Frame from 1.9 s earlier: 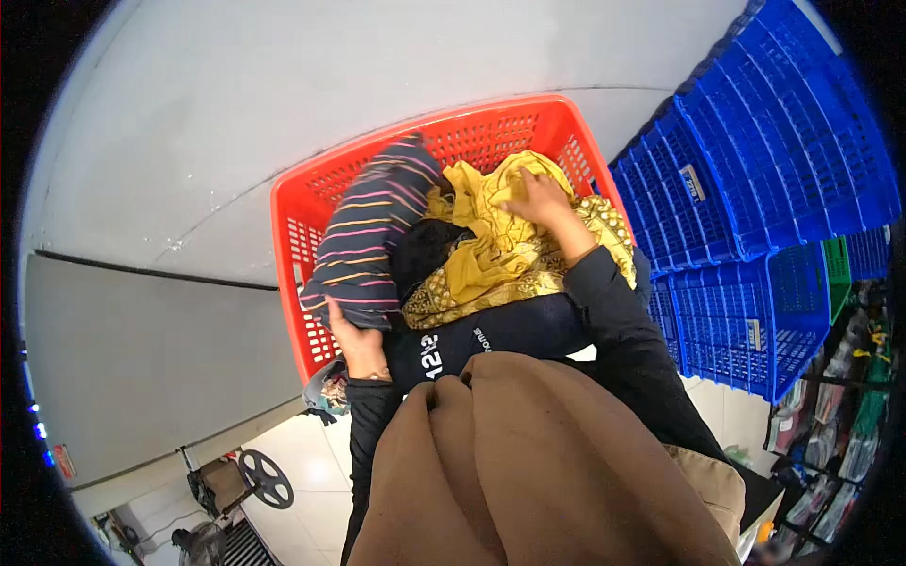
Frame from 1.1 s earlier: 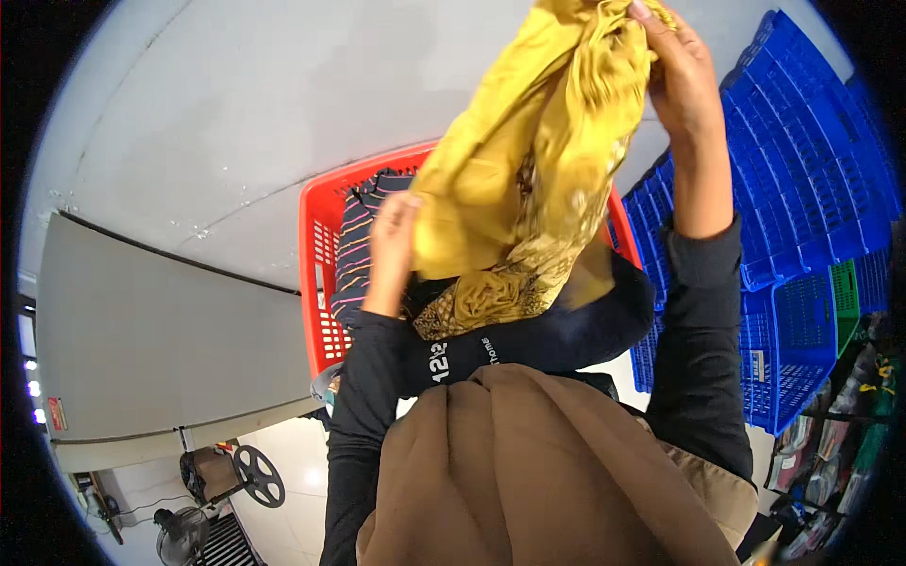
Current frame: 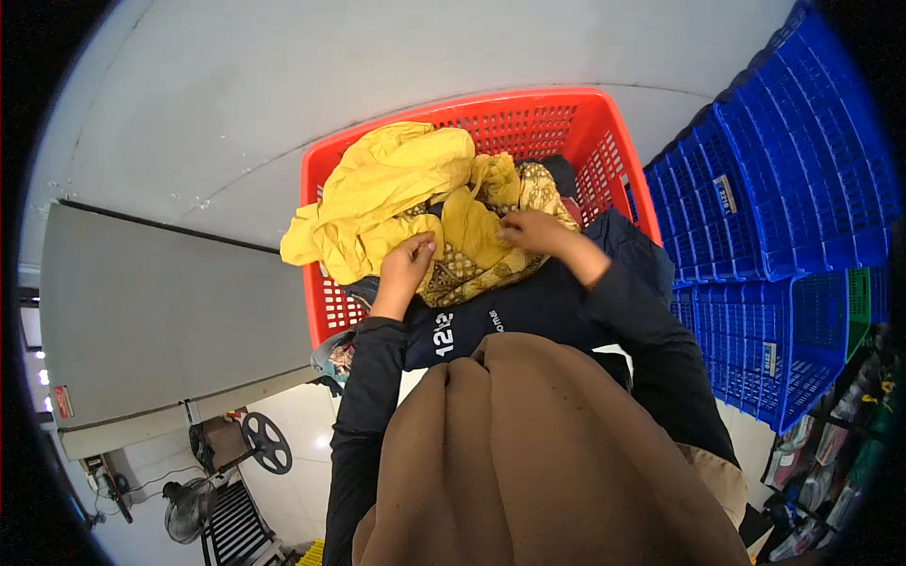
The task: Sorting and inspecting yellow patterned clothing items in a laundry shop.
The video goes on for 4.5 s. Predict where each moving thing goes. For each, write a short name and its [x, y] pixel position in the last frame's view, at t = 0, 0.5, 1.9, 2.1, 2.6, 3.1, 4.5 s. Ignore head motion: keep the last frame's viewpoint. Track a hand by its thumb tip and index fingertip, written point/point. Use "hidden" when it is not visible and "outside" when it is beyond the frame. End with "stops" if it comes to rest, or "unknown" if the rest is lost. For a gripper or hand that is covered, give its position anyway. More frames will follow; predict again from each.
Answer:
yellow batik drawstring trousers: [481, 248] [437, 253] [454, 226] [463, 220] [458, 227] [459, 214] [471, 207]
left hand: [432, 246]/[430, 241] [386, 255]/[384, 233] [452, 194]/[435, 162] [436, 195]/[425, 164] [436, 188]/[429, 172] [378, 180]/[373, 163] [402, 182]/[401, 160]
right hand: [496, 238]/[498, 230] [468, 219]/[463, 211] [467, 179]/[469, 162] [496, 157]/[496, 148] [479, 175]/[478, 151] [560, 144]/[567, 122] [590, 135]/[591, 108]

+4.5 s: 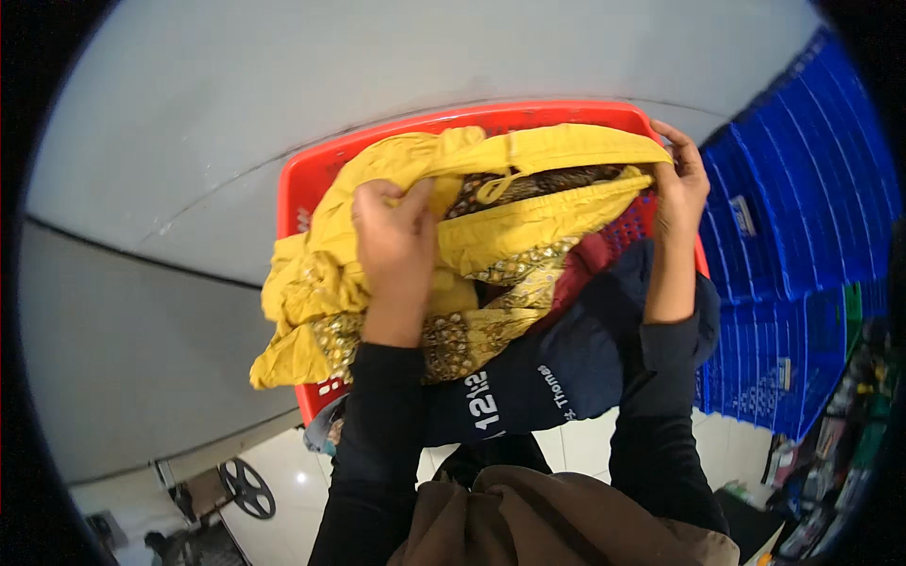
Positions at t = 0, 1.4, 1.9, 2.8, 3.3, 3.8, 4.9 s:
yellow batik drawstring trousers: [517, 241] [756, 554] outside outside outside [713, 559] [658, 565]
left hand: [423, 204]/[424, 174] outside outside outside [717, 559]/[729, 554] [699, 504]/[686, 496] outside
right hand: [651, 155]/[653, 125] outside outside outside outside outside/[731, 565] [729, 540]/[745, 524]

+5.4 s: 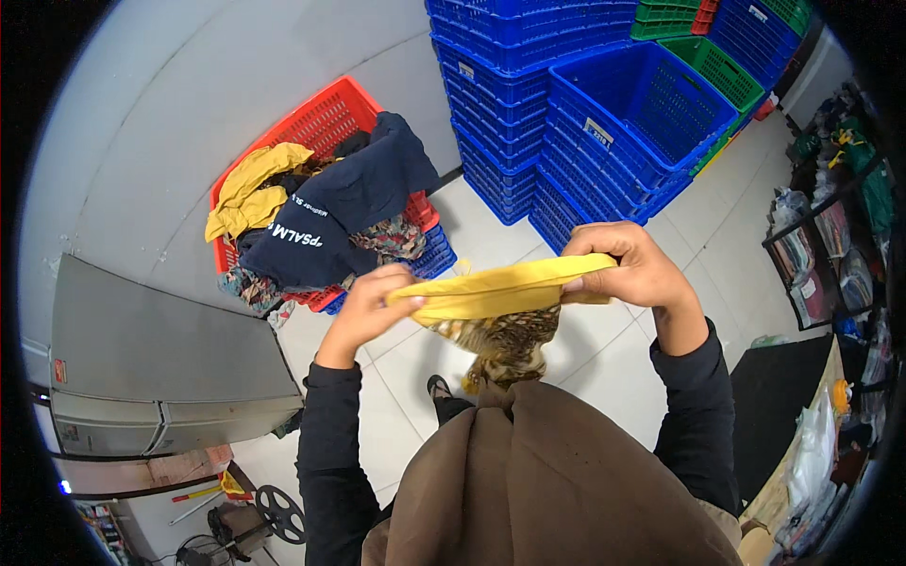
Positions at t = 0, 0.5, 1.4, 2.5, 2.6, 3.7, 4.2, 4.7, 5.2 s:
yellow batik drawstring trousers: [498, 308] [460, 291] [482, 289] [500, 357] [507, 353] [332, 326] [302, 276] [208, 206] [272, 219]
left hand: [425, 302]/[411, 303] [386, 303]/[365, 305] [381, 283]/[379, 278] [483, 280]/[479, 279] [489, 282]/[485, 285] [310, 317]/[278, 314] [286, 330]/[254, 328] [180, 354]/[162, 350] [253, 246]/[247, 239]
right hand: [569, 286]/[564, 274] [574, 271]/[586, 256] [587, 256]/[575, 247] [519, 305]/[528, 274] [534, 298]/[531, 272] [552, 362]/[577, 339] [505, 253]/[536, 225] [345, 177]/[329, 148] [331, 202]/[333, 202]

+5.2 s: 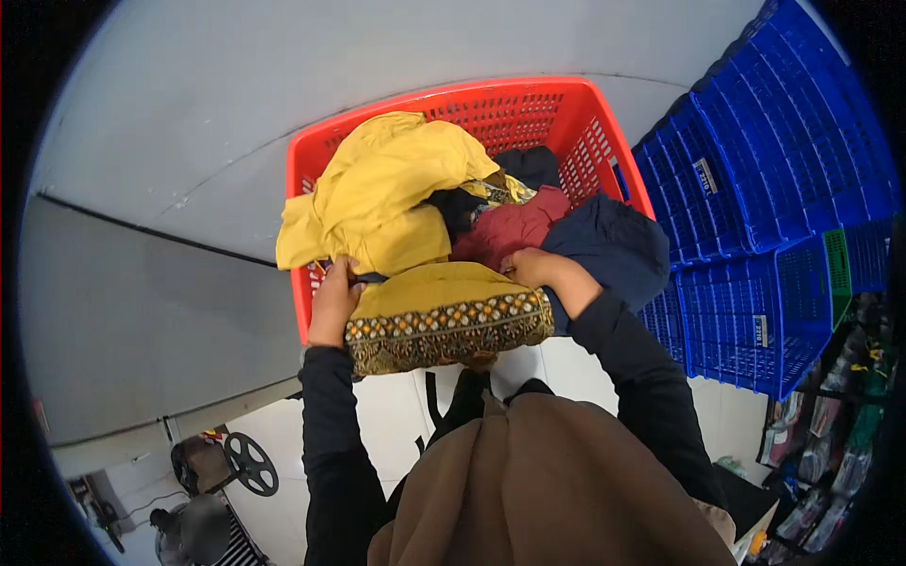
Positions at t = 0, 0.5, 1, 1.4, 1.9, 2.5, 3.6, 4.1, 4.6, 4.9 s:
yellow batik drawstring trousers: [446, 314] [472, 296] stops
pale yellow and grey floral garment: [507, 187] [500, 189] [553, 148] [567, 139] [552, 153] stops
yellow batik drawstring trousers: hidden hidden hidden hidden hidden [517, 151] [519, 182] [504, 166] [500, 184] [506, 196]
left hand: [355, 279]/[347, 264] [355, 281]/[349, 274] [360, 255]/[359, 249] [507, 239]/[505, 226] [510, 272]/[492, 259] [506, 259]/[492, 249] [359, 303]/[359, 288] [481, 176]/[461, 131] [485, 171]/[478, 156] [508, 193]/[503, 191]
right hand: [503, 267]/[501, 261] [512, 199]/[517, 193] [565, 106]/[565, 116] [617, 87]/[616, 79] [506, 213]/[501, 208] [523, 80]/[529, 93] [552, 243]/[558, 230] [517, 131]/[499, 139] [494, 148]/[490, 170] [522, 132]/[502, 150]

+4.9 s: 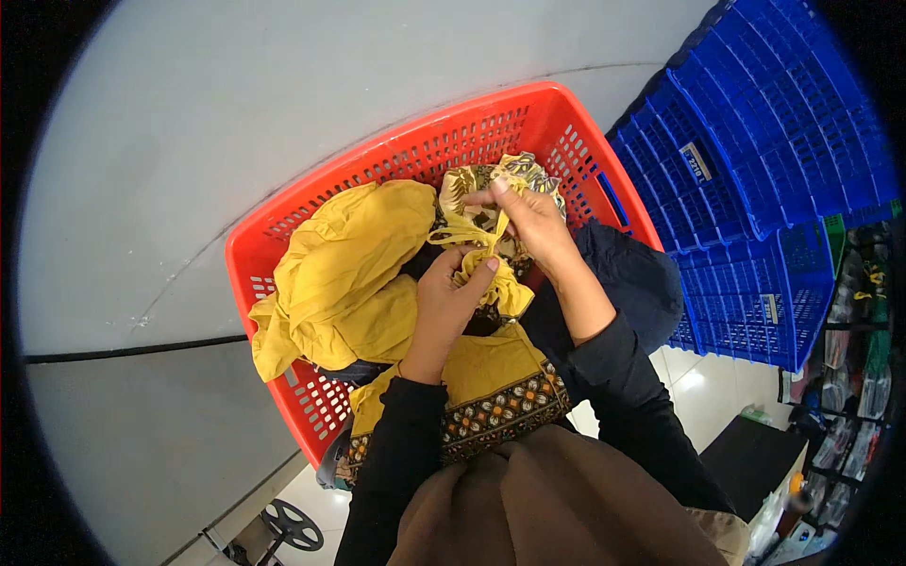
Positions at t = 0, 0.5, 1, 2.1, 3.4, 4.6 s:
yellow batik drawstring trousers: [490, 266] [491, 266] [488, 262] [494, 277] [480, 263] [470, 272]
left hand: [492, 263]/[484, 256] [486, 255]/[481, 254] [467, 246]/[463, 242] [487, 255]/[493, 259] [464, 247]/[459, 243] [451, 252]/[444, 257]
right hand: [495, 183]/[473, 206] [485, 195]/[461, 211] [474, 227]/[478, 228] [479, 210]/[488, 231] [479, 238]/[481, 230] [474, 253]/[475, 245]

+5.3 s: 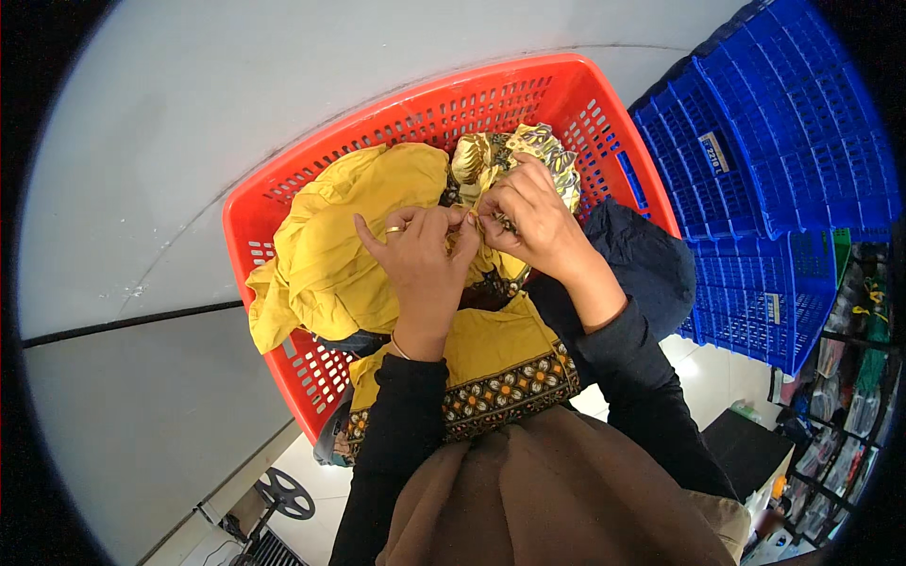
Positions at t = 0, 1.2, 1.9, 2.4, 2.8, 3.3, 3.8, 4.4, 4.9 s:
yellow batik drawstring trousers: [491, 243] [473, 238] [472, 237] [474, 236] [465, 234] [473, 230] [488, 232] stops
left hand: [469, 223]/[458, 223] [448, 212]/[452, 209] [441, 207]/[452, 213] [429, 206]/[447, 213] [404, 208]/[421, 213] [364, 203]/[368, 165] [461, 210]/[449, 188] [486, 225]/[466, 190] [473, 231]/[471, 223]
right hand: [493, 217]/[497, 208] [489, 231]/[493, 220] [494, 228]/[497, 216] [499, 224]/[502, 212] [492, 230]/[495, 218] [503, 212]/[509, 205] [495, 201]/[491, 196] [514, 193]/[506, 197] [548, 155]/[548, 182]

